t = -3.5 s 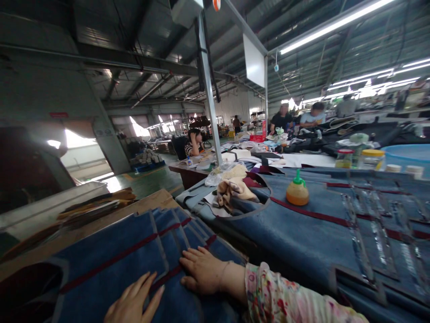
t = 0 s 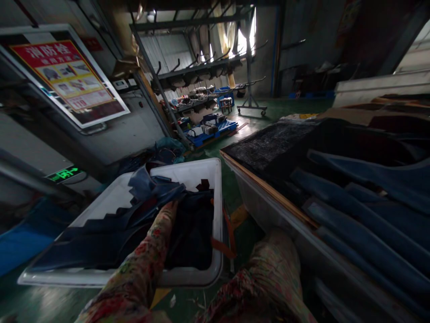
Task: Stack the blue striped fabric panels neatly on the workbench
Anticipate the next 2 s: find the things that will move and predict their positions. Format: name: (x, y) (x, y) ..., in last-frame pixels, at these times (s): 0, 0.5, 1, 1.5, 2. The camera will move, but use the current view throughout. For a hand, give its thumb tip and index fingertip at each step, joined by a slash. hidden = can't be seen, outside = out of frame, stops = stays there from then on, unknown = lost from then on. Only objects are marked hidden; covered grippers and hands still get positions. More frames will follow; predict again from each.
blue fabric panel with red stripe: (183, 176) (227, 157) (296, 127) (404, 181) outside

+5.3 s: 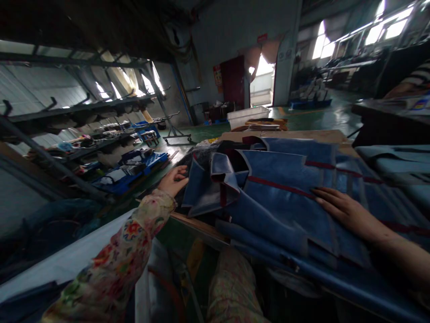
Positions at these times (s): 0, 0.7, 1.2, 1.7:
blue fabric panel with red stripe: (208, 184) (258, 168) (295, 156) (287, 159)

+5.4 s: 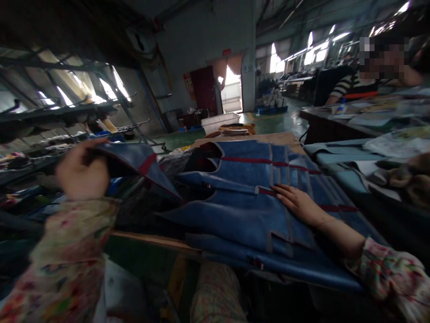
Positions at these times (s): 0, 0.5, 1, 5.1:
right hand: (279, 196)/(271, 188) (278, 196)/(271, 188) (278, 196)/(271, 187) (261, 210)/(256, 191)

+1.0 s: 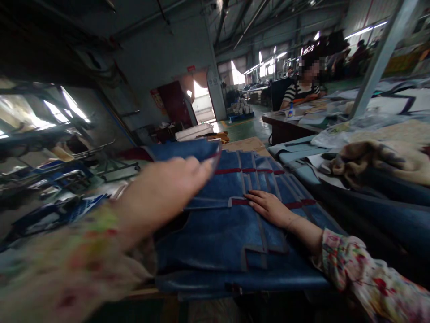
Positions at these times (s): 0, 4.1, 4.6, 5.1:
right hand: (251, 204)/(244, 196) (238, 223)/(232, 203) stops

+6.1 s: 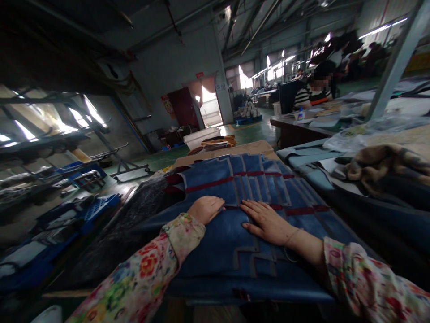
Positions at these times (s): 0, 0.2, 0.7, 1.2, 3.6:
left hand: (224, 210)/(225, 204) (230, 205)/(230, 200) (197, 218)/(211, 205) (206, 209)/(213, 201) (207, 206)/(210, 200)
right hand: (244, 226)/(239, 207) (244, 226)/(240, 206) (244, 226)/(239, 207) (244, 226)/(239, 205) (227, 158)/(226, 157)

